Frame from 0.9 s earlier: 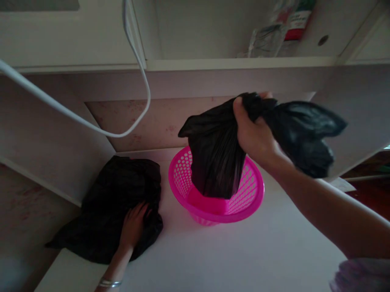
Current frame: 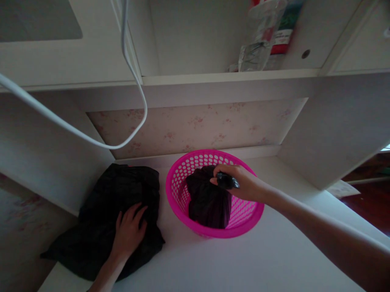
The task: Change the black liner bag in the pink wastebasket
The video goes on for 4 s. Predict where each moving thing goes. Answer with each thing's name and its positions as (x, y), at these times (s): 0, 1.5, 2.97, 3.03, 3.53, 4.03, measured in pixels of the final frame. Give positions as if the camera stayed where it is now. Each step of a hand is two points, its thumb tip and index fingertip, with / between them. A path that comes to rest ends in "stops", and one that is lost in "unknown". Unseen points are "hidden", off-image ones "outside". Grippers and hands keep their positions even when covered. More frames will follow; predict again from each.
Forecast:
filled black trash bag: (208, 199) (210, 204) (214, 199) (212, 201) (213, 193) (225, 204)
left hand: (140, 217)/(146, 208) (209, 186)/(207, 181) (195, 176)/(200, 177) (203, 180)/(206, 177) (155, 163)/(155, 159) (204, 204)/(222, 195)
right hand: (212, 181)/(216, 182) (215, 191)/(216, 193) (248, 179)/(242, 183) (245, 180)/(241, 184) (282, 165)/(269, 168) (267, 251)/(247, 204)

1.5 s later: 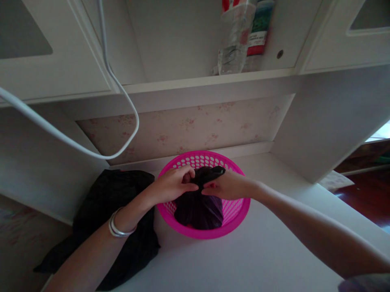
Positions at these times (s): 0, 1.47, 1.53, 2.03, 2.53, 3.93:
filled black trash bag: (200, 206) (200, 201) (199, 203) (200, 195) (204, 206) (198, 214)
left hand: (197, 188)/(196, 183) (182, 179)/(189, 179) (189, 183)/(193, 179) (142, 168)/(143, 165) (186, 207)/(202, 197) (171, 267)/(172, 273)
right hand: (204, 192)/(205, 195) (232, 179)/(228, 183) (229, 180)/(226, 184) (265, 163)/(254, 167) (242, 250)/(219, 206) (241, 194)/(238, 186)

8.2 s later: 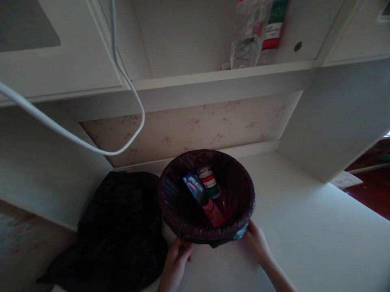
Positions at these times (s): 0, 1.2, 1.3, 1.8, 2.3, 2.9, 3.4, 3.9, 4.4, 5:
left hand: (192, 240)/(189, 243) (200, 244)/(201, 253) (200, 244)/(201, 254) (200, 244)/(201, 255) (200, 244)/(201, 254) (200, 246)/(202, 255) (200, 247)/(202, 255) (200, 247)/(202, 255) (201, 246)/(201, 252) (177, 225)/(174, 212)
right hand: (239, 223)/(233, 221) (234, 231)/(228, 228) (234, 232)/(228, 228) (233, 231)/(228, 227) (233, 231)/(228, 226) (234, 231)/(229, 229) (234, 231)/(229, 227) (234, 231)/(228, 225) (231, 231)/(228, 228) (247, 214)/(238, 203)

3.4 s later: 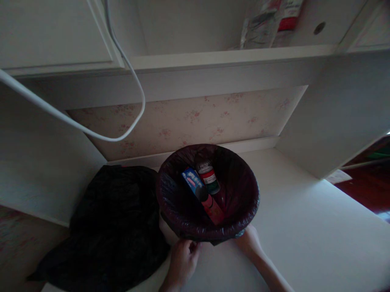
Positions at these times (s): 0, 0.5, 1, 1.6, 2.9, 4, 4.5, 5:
filled black trash bag: (208, 195) (208, 195) (208, 195) (208, 194) (208, 181) (200, 168) (205, 163) (204, 160)
left hand: (198, 242)/(200, 250) (198, 242)/(200, 249) (199, 241)/(199, 247) (176, 222)/(173, 209) (174, 177)/(170, 166) (160, 139)/(156, 135) (131, 140)/(140, 138) (134, 134)/(139, 132)
right hand: (232, 226)/(226, 222) (231, 226)/(226, 220) (229, 226)/(226, 223) (247, 211)/(237, 199) (241, 166)/(237, 162) (225, 135)/(226, 132) (263, 135)/(259, 126) (247, 124)/(242, 124)

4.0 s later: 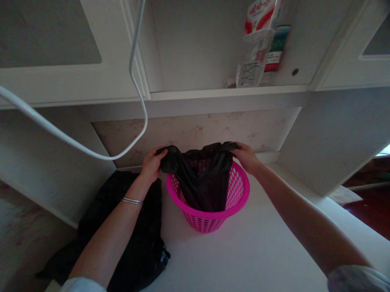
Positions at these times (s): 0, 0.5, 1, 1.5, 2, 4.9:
filled black trash bag: (202, 178) (207, 173) (206, 170) (198, 186) (204, 173) (200, 215)
pink plastic wastebasket: (207, 200) (207, 200) (207, 200) (207, 200) (210, 202) (197, 168)
left hand: (168, 150)/(165, 146) (146, 150)/(152, 148) (150, 145)/(152, 144) (189, 147)/(187, 149) (185, 189)/(185, 185) unknown
right hand: (225, 149)/(226, 147) (256, 151)/(254, 143) (242, 141)/(239, 140) (188, 184)/(188, 176) (204, 145)/(201, 142) (226, 178)/(219, 175)

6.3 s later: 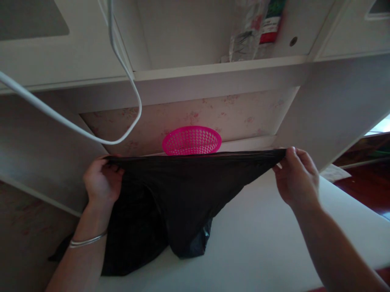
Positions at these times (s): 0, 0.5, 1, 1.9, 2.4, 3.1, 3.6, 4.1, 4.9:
filled black trash bag: (189, 200) (189, 215) (191, 210) (192, 232) (192, 234) (192, 235) (193, 234) (192, 233) (196, 241)
left hand: (107, 158)/(109, 158) (154, 173)/(154, 169) (133, 162)/(142, 158) (187, 181)/(184, 193) (193, 186)/(190, 186) (199, 199)/(200, 197) (196, 196)/(197, 197) (192, 192)/(192, 189) (195, 211)/(201, 203)
right hand: (291, 147)/(288, 152) (237, 175)/(232, 164) (250, 164)/(243, 155) (202, 188)/(195, 196) (199, 190)/(202, 184) (204, 180)/(201, 184) (208, 177)/(206, 187) (195, 202)/(196, 190) (199, 202)/(194, 192)

